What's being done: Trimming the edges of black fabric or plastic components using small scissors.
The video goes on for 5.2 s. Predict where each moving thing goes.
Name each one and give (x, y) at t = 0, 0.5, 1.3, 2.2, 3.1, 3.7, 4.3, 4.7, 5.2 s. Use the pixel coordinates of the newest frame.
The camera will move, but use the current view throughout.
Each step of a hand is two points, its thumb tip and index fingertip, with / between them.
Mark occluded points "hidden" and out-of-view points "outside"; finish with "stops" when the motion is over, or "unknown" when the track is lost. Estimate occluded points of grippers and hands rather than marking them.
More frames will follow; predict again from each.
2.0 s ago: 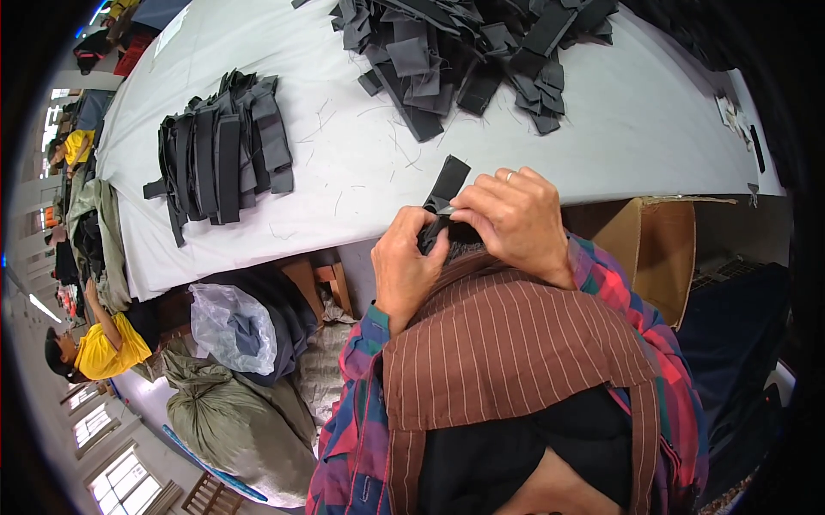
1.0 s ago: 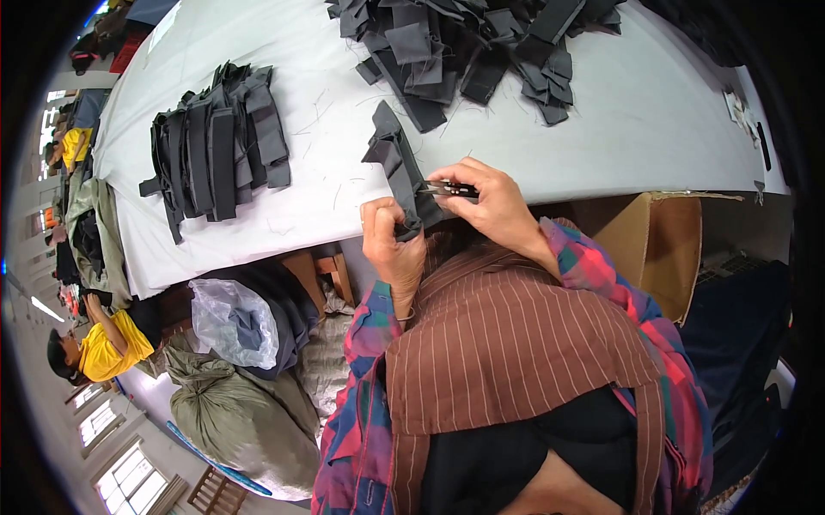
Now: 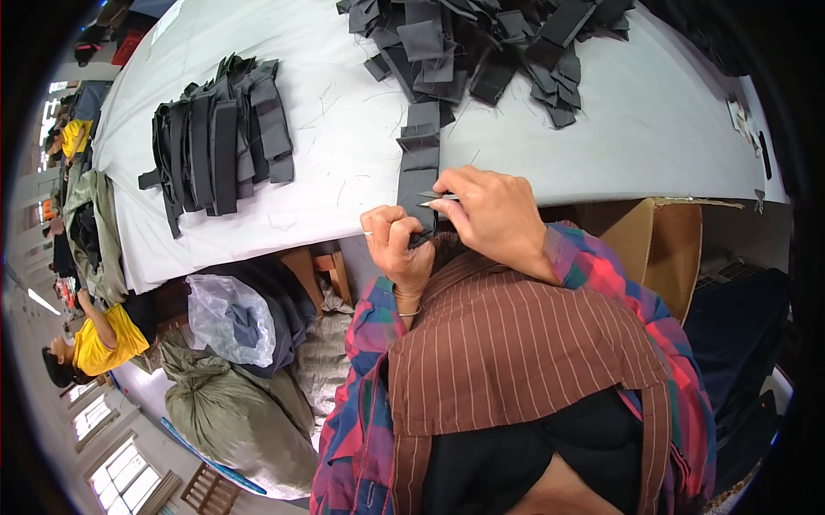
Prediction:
dark grey fabric strap: (419, 176) (418, 179) (422, 171) (434, 169) (423, 169) stops
small black thread snips: (441, 200) (431, 195) (455, 237) (487, 211) (502, 203) (501, 204) (494, 207) (492, 210) (477, 222)
left hand: (424, 220)/(415, 228) (416, 222)/(405, 235) (416, 208)/(401, 170) (450, 194)/(445, 174) (429, 198)/(425, 173) (436, 201)/(431, 176) (435, 201)/(429, 178) (436, 202)/(432, 180) (439, 205)/(435, 183)
right hand: (441, 202)/(447, 190) (431, 198)/(441, 186) (466, 236)/(442, 222) (489, 217)/(494, 204) (496, 210)/(501, 199) (494, 209)/(500, 199) (498, 212)/(502, 203) (494, 215)/(497, 205) (475, 229)/(481, 217)

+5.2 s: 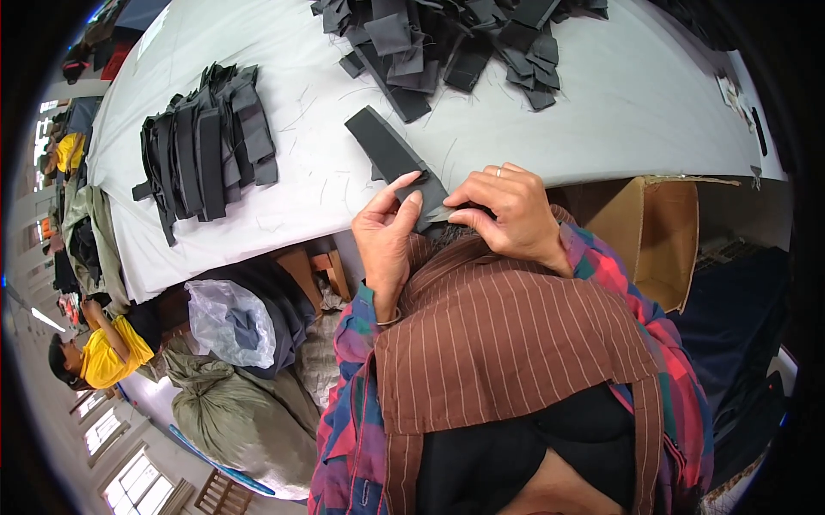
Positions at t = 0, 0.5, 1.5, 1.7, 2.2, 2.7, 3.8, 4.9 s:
dark grey fabric strap: (400, 164) (426, 186) (413, 206) (413, 205) (419, 208) hidden (427, 208) (401, 170)
small black thread snips: (455, 210) (464, 186) (453, 118) (449, 131) (438, 132) (421, 135) (433, 156) (476, 123)
left hand: (418, 195)/(413, 173) (418, 197)/(421, 174) (379, 153)/(417, 149) (382, 151)/(421, 152) (388, 154)/(426, 151) unknown
right hand: (453, 217)/(459, 204) (467, 181)/(451, 176) (454, 127)/(446, 110) (453, 138)/(447, 120) (448, 140)/(442, 124) (435, 142)/(431, 125) (437, 151)/(428, 142) (437, 152)/(425, 134)

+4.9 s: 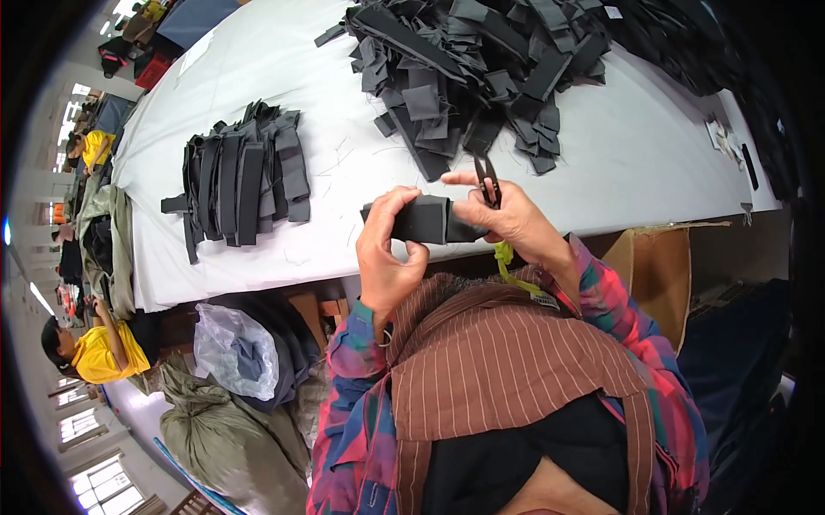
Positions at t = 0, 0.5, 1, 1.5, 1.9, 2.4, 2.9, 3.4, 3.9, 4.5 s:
dark grey fabric strap: (425, 220) (428, 235) (429, 226) (433, 200) (412, 226) (388, 217) (391, 216) (390, 217) (394, 218) (399, 224)
small black thread snips: (489, 184) (490, 201) (495, 212) (487, 251) (470, 280) (477, 218) (473, 217) (469, 217) (457, 223) (441, 222)
left hand: (409, 237)/(409, 188) (415, 248)/(380, 195) (416, 245)/(402, 202) (415, 231)/(419, 212) (398, 211)/(400, 209) (389, 231)/(388, 219) (412, 235)/(395, 226) (412, 234)/(396, 223) (414, 234)/(403, 222) (429, 244)/(409, 226)
right hand: (457, 206)/(447, 191) (453, 238)/(443, 228) (466, 245)/(455, 245) (472, 263)/(464, 266) (470, 275)/(458, 277) (472, 231)/(462, 211) (470, 224)/(470, 211) (467, 223)/(469, 213) (462, 227)/(467, 219) (455, 230)/(446, 217)

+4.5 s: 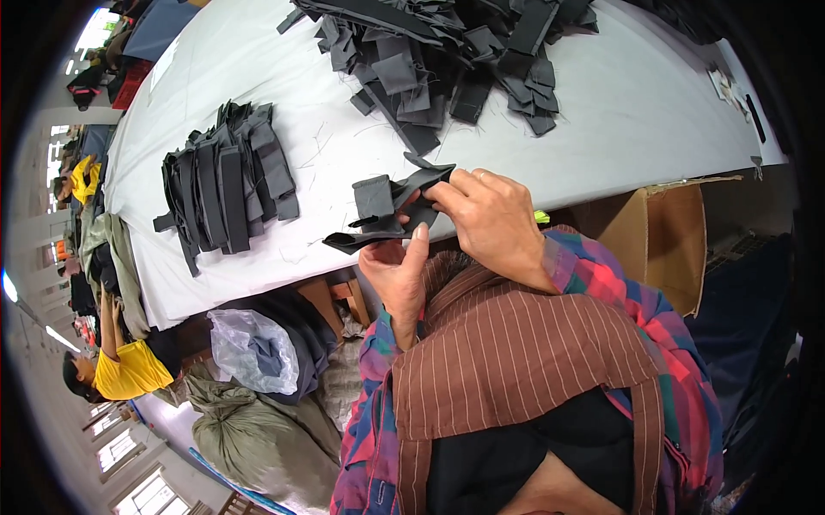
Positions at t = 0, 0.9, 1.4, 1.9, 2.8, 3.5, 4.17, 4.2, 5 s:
dark grey fabric strap: (389, 212) (390, 216) (409, 210) (432, 223) (413, 211) (449, 254) (411, 217) (412, 219) (418, 222)
small black thread snips: (436, 203) (430, 203) (465, 185) (450, 168) (465, 163) (467, 191) (456, 196) (456, 196) (449, 198)
left hand: (425, 229)/(401, 213) (426, 228)/(402, 209) (401, 215)/(392, 207) (428, 221)/(396, 183) (408, 224)/(410, 198) (439, 243)/(436, 222) (407, 216)/(388, 179) (409, 217)/(390, 179) (420, 229)/(406, 182)
right hand: (452, 210)/(440, 197) (444, 205)/(441, 197) (467, 191)/(462, 179) (457, 173)/(448, 161) (466, 165)/(464, 160) (464, 201)/(458, 186) (466, 202)/(457, 190) (467, 201)/(458, 189) (460, 199)/(455, 189)

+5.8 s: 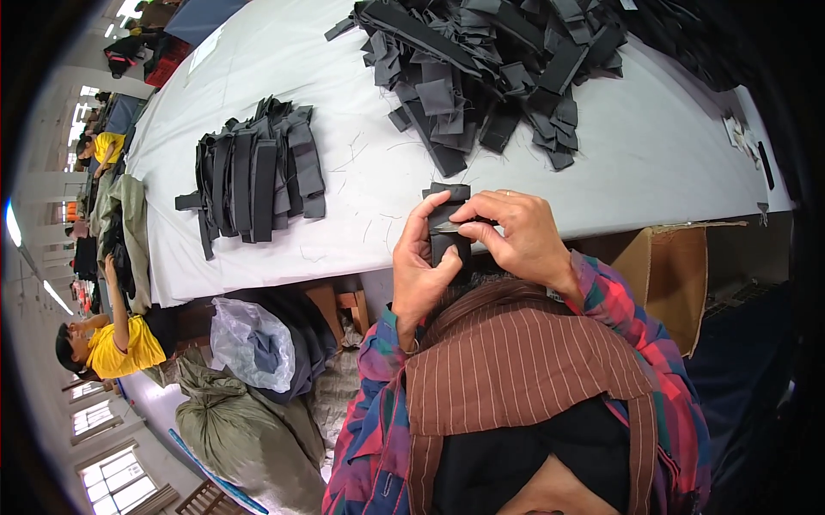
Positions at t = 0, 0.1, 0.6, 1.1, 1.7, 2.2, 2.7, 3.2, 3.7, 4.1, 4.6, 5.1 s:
dark grey fabric strap: (446, 237) (444, 236) (456, 236) (465, 247) (461, 239) (457, 241) (460, 252) (459, 254) (459, 256) (463, 240) stops
small black thread snips: (455, 228) (455, 225) (491, 197) (499, 196) (500, 184) (483, 244) (483, 206) (481, 213) (480, 201) (490, 208) (487, 209) (482, 208)
left hand: (455, 251)/(442, 193) (453, 248)/(440, 190) (462, 260)/(432, 192) (466, 260)/(440, 190) (449, 221)/(455, 227) (431, 219)/(445, 224) (443, 219)/(452, 223) (444, 223)/(457, 223) (447, 228)/(458, 233) (438, 217)/(444, 226) (452, 221)/(455, 210) (458, 224)/(457, 211)
right hand: (469, 226)/(466, 217) (467, 226)/(464, 217) (472, 218)/(471, 192) (478, 206)/(489, 201) (474, 194)/(478, 189) (483, 240)/(469, 229) (491, 214)/(485, 195) (486, 221)/(482, 205) (488, 210)/(487, 199) (493, 217)/(493, 203) stops

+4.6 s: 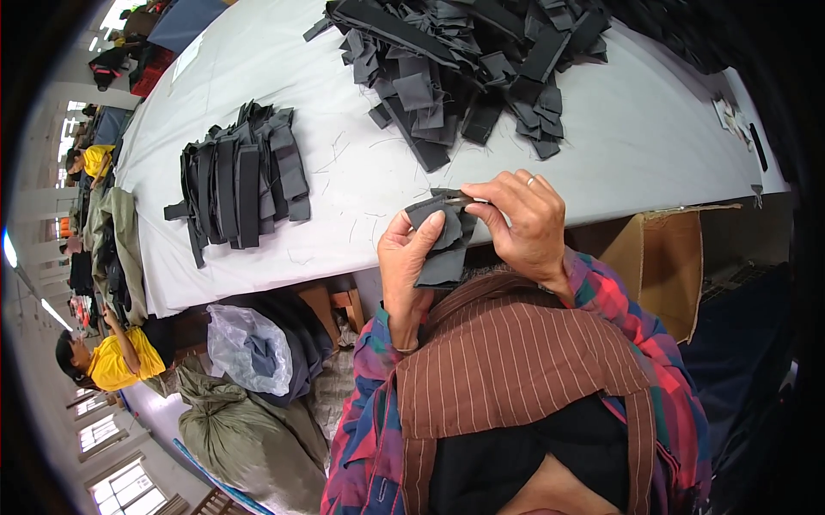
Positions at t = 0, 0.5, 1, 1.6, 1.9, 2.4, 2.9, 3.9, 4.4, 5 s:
dark grey fabric strap: (445, 236) (445, 237) (409, 195) (414, 188) (413, 188) (421, 185) (423, 192) (422, 205) (430, 215) (436, 213)
small black thread snips: (468, 201) (463, 200) (479, 225) (466, 241) (469, 237) (455, 244) (467, 211) (470, 260) (474, 210) (453, 223)
left hand: (434, 214)/(437, 204) (439, 218)/(439, 205) (423, 244)/(415, 239) (426, 241)/(422, 243) (425, 242)/(414, 244) (433, 242)/(411, 231) (443, 241)/(405, 214) (435, 235)/(431, 216) (438, 235)/(431, 224) (447, 241)/(439, 232)
right hand: (471, 207)/(472, 192) (474, 209)/(472, 194) (479, 234)/(471, 219) (473, 244)/(470, 232) (474, 242)/(473, 232) (461, 248)/(461, 236) (461, 225)/(456, 208) (473, 259)/(459, 249) (474, 218)/(470, 199) (457, 230)/(456, 212)

